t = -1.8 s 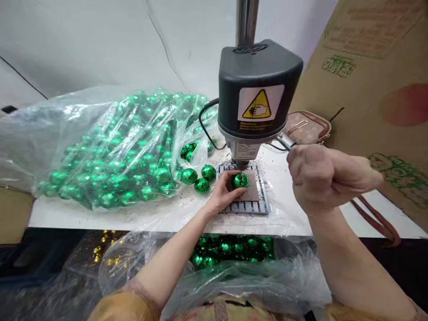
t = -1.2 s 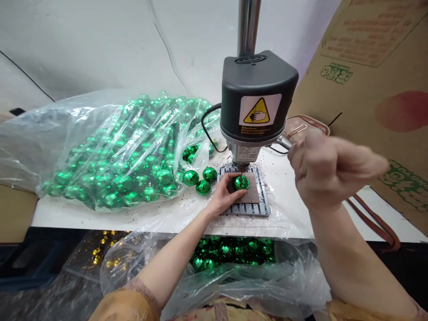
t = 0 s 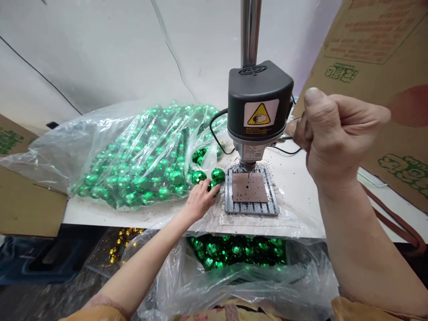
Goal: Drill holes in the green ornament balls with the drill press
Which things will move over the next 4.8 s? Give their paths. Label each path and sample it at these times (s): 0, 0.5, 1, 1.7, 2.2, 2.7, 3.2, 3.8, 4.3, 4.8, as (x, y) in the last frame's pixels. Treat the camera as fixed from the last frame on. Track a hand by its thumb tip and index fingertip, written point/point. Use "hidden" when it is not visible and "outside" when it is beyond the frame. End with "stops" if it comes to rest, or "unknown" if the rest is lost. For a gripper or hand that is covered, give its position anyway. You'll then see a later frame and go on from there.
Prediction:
green faceted ornament ball: (212, 186) (225, 185) (240, 181) (247, 181) (249, 182) (249, 182) (250, 182) (250, 182) (236, 229) hidden
green faceted ornament ball: (199, 177) (199, 177) (199, 177) (199, 177) (199, 177) (199, 177) (199, 177) (199, 177) (199, 177) (211, 184)
metal drill press lever: (288, 137) (289, 137) (291, 136) (292, 130) (289, 135) (288, 141) (289, 141) (289, 143) (287, 136) (286, 136)
left hand: (212, 195)/(221, 187) (223, 182)/(222, 174) (242, 184)/(236, 173) (251, 187)/(245, 172) (253, 190)/(247, 175) (254, 190)/(248, 174) (255, 190)/(248, 174) (254, 190)/(247, 174) (243, 240)/(240, 221) (214, 191)/(212, 181)
right hand: (311, 92)/(313, 138) (311, 93)/(314, 140) (311, 94)/(311, 140) (299, 64)/(308, 111) (313, 96)/(306, 143) (309, 131)/(310, 168) (301, 146)/(309, 177) (298, 150)/(308, 179) (304, 84)/(308, 127) (309, 82)/(307, 128)

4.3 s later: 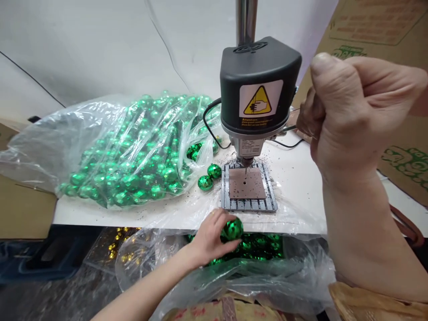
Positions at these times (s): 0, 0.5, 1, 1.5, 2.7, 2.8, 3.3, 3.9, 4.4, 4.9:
green faceted ornament ball: (205, 183) (205, 183) (228, 183) (241, 177) (247, 178) (248, 178) (248, 178) (247, 178) (241, 201) hidden
metal drill press lever: (291, 128) (290, 129) (296, 127) (300, 126) (295, 132) (294, 132) (290, 137) (289, 142) (295, 129) (291, 130)
left hand: (240, 239)/(237, 220) (210, 188)/(208, 178) (229, 186)/(224, 172) (243, 181)/(236, 170) (251, 185)/(244, 170) (251, 185)/(244, 171) (251, 185)/(244, 171) (251, 185)/(244, 171) (245, 207)/(237, 194) (217, 184)/(218, 172)
right hand: (317, 60)/(317, 117) (324, 56)/(316, 119) (327, 56)/(318, 119) (322, 53)/(321, 120) (326, 104)/(318, 155) (325, 112)/(317, 161) (308, 136)/(320, 171) (291, 161)/(316, 185) (324, 52)/(320, 113) (326, 59)/(318, 120)

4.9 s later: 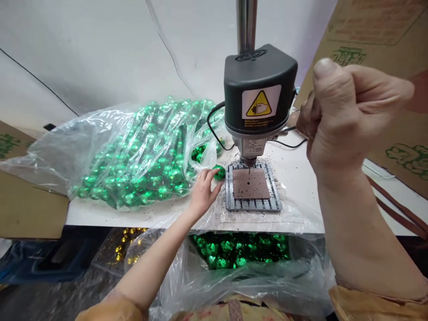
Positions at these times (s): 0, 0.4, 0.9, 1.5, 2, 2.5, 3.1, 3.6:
green faceted ornament ball: (219, 173) (221, 171) (240, 175) (249, 178) (250, 178) (251, 178) (251, 178) (244, 183)
metal drill press lever: (290, 129) (292, 126) (296, 126) (296, 126) (292, 129) (290, 134) (290, 138) (293, 125)
left hand: (221, 184)/(222, 172) (219, 168)/(223, 163) (243, 177)/(236, 168) (253, 185)/(246, 170) (255, 187)/(247, 171) (255, 187)/(248, 171) (256, 187)/(248, 172) (252, 190)/(241, 176)
right hand: (318, 65)/(315, 119) (319, 63)/(318, 121) (320, 62)/(317, 121) (322, 58)/(317, 120) (324, 83)/(320, 136) (322, 125)/(318, 164) (300, 152)/(319, 180) (313, 61)/(316, 113)

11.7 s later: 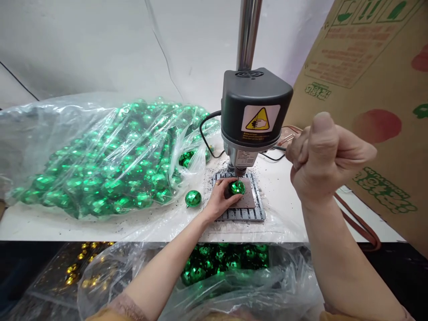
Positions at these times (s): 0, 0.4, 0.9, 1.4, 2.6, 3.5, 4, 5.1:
green faceted ornament ball: (193, 199) (193, 199) (193, 199) (193, 199) (195, 196) (229, 183) (236, 187) (237, 189)
left hand: (241, 194)/(238, 180) (241, 194)/(237, 180) (241, 194)/(237, 180) (241, 194)/(237, 181) (200, 200)/(199, 191) (231, 182)/(224, 175) (240, 194)/(234, 179) (242, 197)/(235, 181)
right hand: (319, 118)/(305, 164) (316, 139)/(302, 175) (304, 156)/(306, 185) (289, 170)/(297, 193) (326, 96)/(304, 144) stops

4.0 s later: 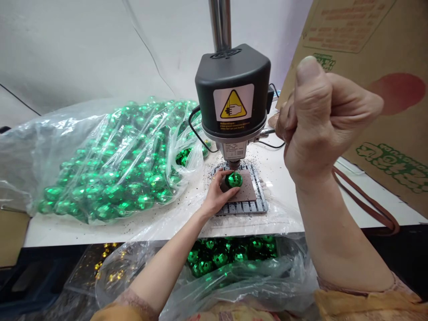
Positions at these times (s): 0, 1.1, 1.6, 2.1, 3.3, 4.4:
green faceted ornament ball: hidden hidden hidden hidden (184, 157) (217, 175)
left hand: (239, 188)/(232, 172) (242, 191)/(233, 174) (242, 190)/(233, 175) (242, 190)/(233, 174) (189, 164)/(191, 157) (215, 171)/(210, 167)

